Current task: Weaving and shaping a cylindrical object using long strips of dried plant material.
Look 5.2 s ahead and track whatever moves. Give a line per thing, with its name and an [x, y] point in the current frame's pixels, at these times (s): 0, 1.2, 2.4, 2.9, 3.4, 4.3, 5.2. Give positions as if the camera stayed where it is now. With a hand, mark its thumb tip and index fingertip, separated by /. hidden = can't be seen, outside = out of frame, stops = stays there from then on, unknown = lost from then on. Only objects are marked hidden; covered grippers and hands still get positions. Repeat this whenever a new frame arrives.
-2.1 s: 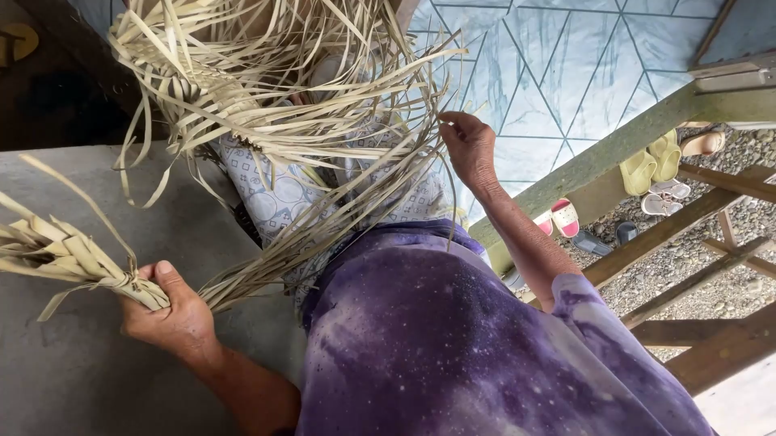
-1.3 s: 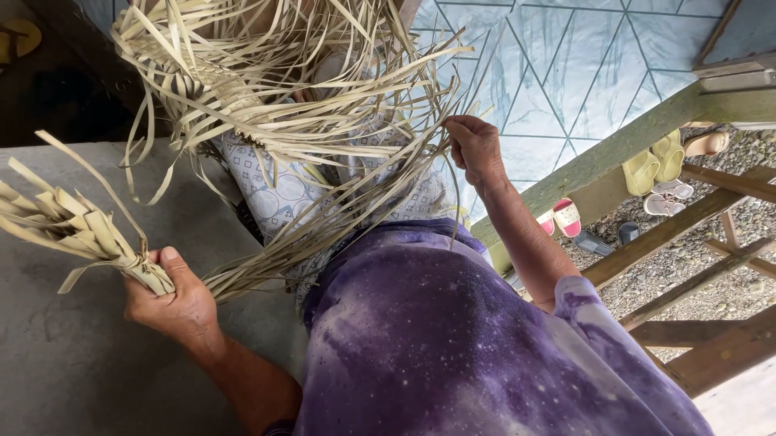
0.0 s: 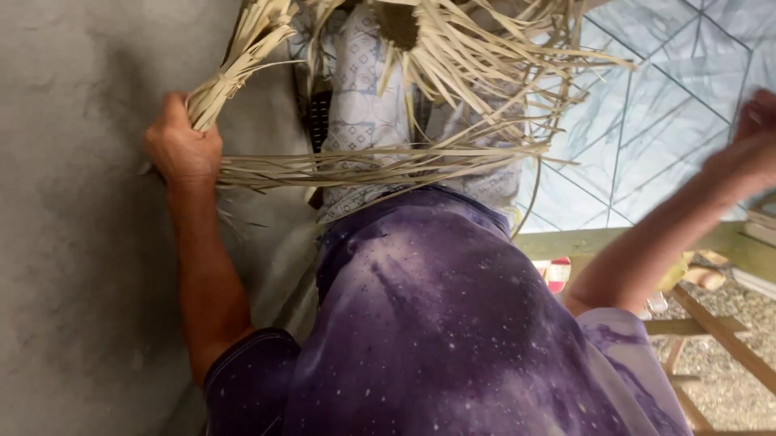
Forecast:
tied bundle of dried leaf strips: [209, 103] [276, 87] [80, 235] [274, 233] [270, 239] [258, 257] [258, 257]
single long dried leaf strip: hidden [513, 143] hidden [548, 159] [451, 176] [397, 154] [422, 141]
flat bamboo stick: hidden hidden hidden hidden hidden [299, 176] [141, 102]
left hand: [207, 113]/[193, 100] [224, 114]/[216, 105] [154, 142]/[76, 130] [305, 241]/[306, 243] [312, 181]/[313, 181] [292, 207]/[291, 200] [190, 117]/[186, 119]
right hand: [775, 102]/[756, 101] [525, 141]/[516, 137] unknown

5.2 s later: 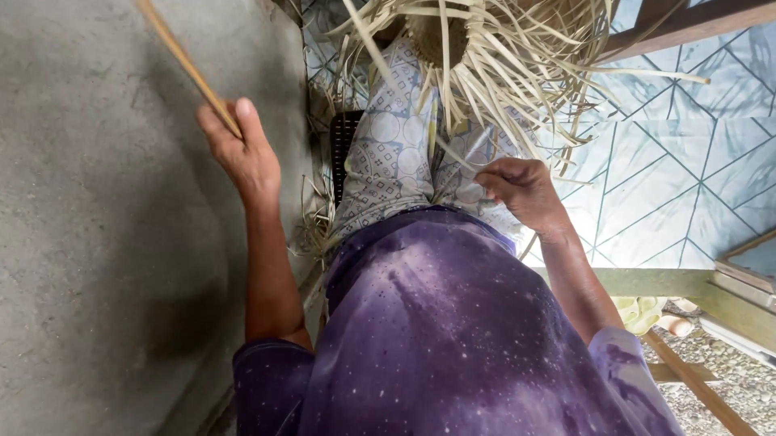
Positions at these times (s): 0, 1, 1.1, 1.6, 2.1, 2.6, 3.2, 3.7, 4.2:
single long dried leaf strip: [455, 155] [428, 143] [427, 137] [399, 156] [457, 158] [439, 171] [429, 171] [361, 146] [420, 175]
flat bamboo stick: [200, 82] [455, 139] [463, 134] [322, 75] [436, 201] [302, 69] [411, 84] [481, 124] [317, 68]
left hand: [245, 103]/[237, 106] [462, 170]/[445, 173] [461, 164]/[445, 170] [336, 90]/[329, 109] [477, 176]/[474, 165] [323, 85]/[324, 110] [407, 120]/[401, 146] [470, 161]/[449, 172] [329, 84]/[321, 97]
right hand: [479, 179]/[477, 183] [444, 192]/[448, 200] [443, 191]/[446, 201] [514, 211]/[512, 205] [479, 172]/[479, 182] [498, 214]/[491, 215] [505, 213]/[498, 222] [445, 201]/[451, 198] [517, 230]/[513, 233]

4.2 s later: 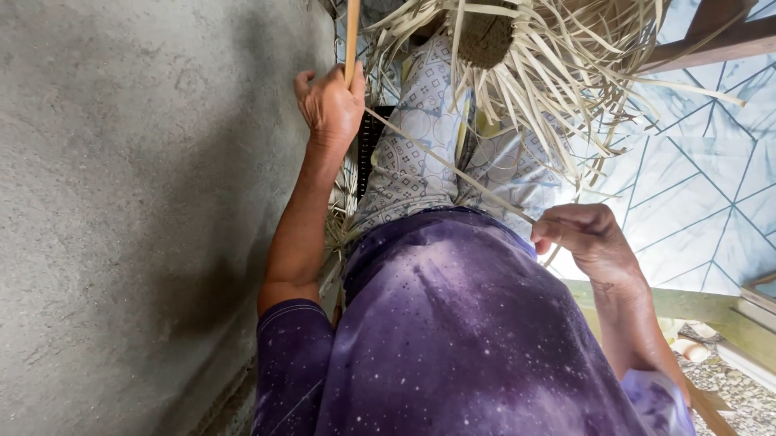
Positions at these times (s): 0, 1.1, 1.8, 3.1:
single long dried leaf strip: [446, 165] [496, 181] [556, 113] [538, 160]
flat bamboo stick: [352, 48] [321, 27] [492, 82] [331, 55]
left hand: [362, 66]/[353, 78] [336, 33]/[338, 54] [519, 152]/[519, 113] [355, 78]/[360, 104]
right hand: [542, 229]/[538, 231] [598, 256]/[591, 253] [558, 106]/[566, 99] [654, 192]/[667, 186]

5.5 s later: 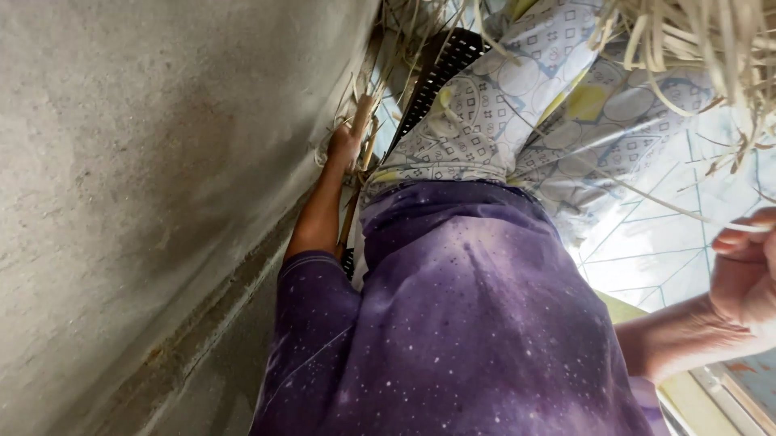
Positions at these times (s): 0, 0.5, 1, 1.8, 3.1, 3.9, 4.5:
partly woven straw cylinder with loose strips: [691, 24] [691, 24] [642, 47] [597, 69] [680, 97] [628, 29] [628, 29]
single long dried leaf strip: [655, 200] [722, 164] [681, 143] [638, 121] hidden [519, 128] [561, 171]
flat bamboo stick: [361, 119] [358, 142] [362, 152] hidden hidden [435, 175] [435, 175]
left hand: [364, 121]/[355, 140] [357, 141]/[345, 148] [353, 167]/[349, 162] [539, 75]/[558, 72] [649, 136]/[638, 134] [560, 156]/[557, 125] [586, 195]/[639, 140]
right hand: outside/[775, 224] [761, 172]/outside unknown

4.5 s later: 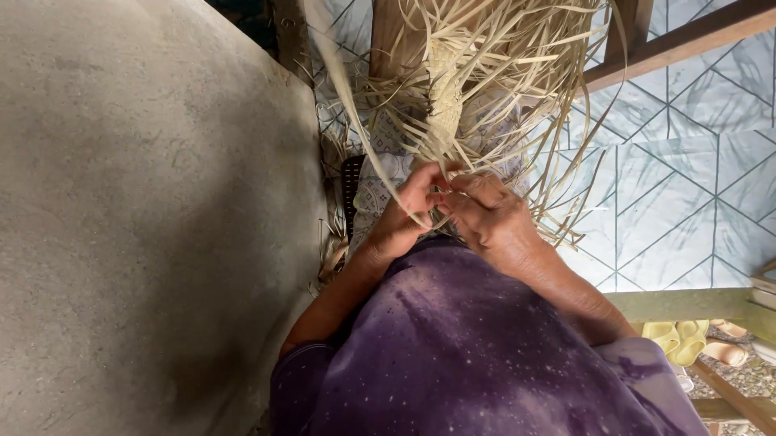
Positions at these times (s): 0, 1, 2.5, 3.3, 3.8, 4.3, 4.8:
partly woven straw cylinder with loose strips: [445, 97] [445, 97] [438, 105] [438, 119] [435, 126] [438, 137] [386, 131]
single long dried leaf strip: [412, 216] [346, 126] [473, 159] hidden hidden hidden hidden
left hand: [426, 226]/[461, 168] [296, 78]/[300, 80] [399, 162]/[399, 159] [408, 178]/[406, 181] [404, 180]/[405, 180] [400, 185]/[399, 178] [348, 182]/[349, 181]
right hand: [439, 201]/[439, 196] [453, 256]/[453, 252] [479, 153]/[478, 148] [415, 224]/[421, 215] [446, 180]/[448, 156] [453, 87]/[450, 77] [452, 7]/[453, 4]

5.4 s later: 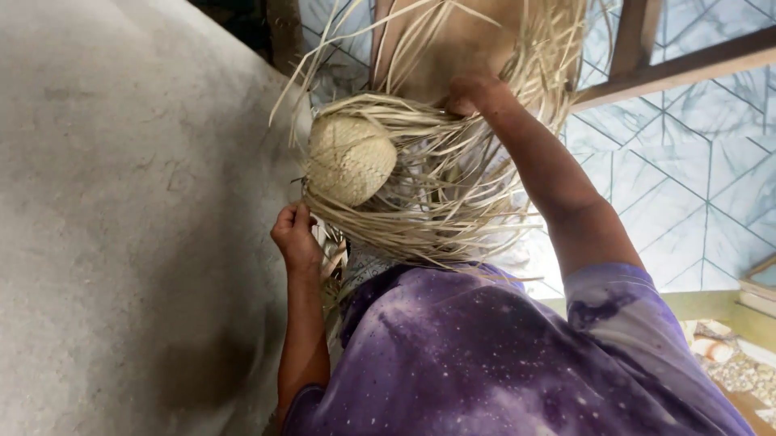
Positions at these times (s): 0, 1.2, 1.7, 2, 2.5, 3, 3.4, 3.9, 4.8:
partly woven straw cylinder with loose strips: [352, 157] [450, 157] [463, 146] [464, 149] [439, 185] [444, 163] [442, 173] [452, 156] [458, 155]
left hand: [303, 206]/[307, 203] [415, 200]/[405, 205] [419, 196]/[420, 203] [415, 198]/[413, 200] [414, 193]/[410, 195] [414, 188]/[411, 190] [420, 185]/[407, 180] [414, 188]/[418, 191] [410, 189]/[418, 189]
right hand: [448, 104]/[455, 100] [455, 189]/[456, 184] [431, 185]/[453, 176] [441, 200]/[454, 186] [441, 188]/[444, 162] [413, 187]/[408, 191] [413, 188]/[403, 185] [421, 196]/[424, 197] [423, 199]/[420, 201]

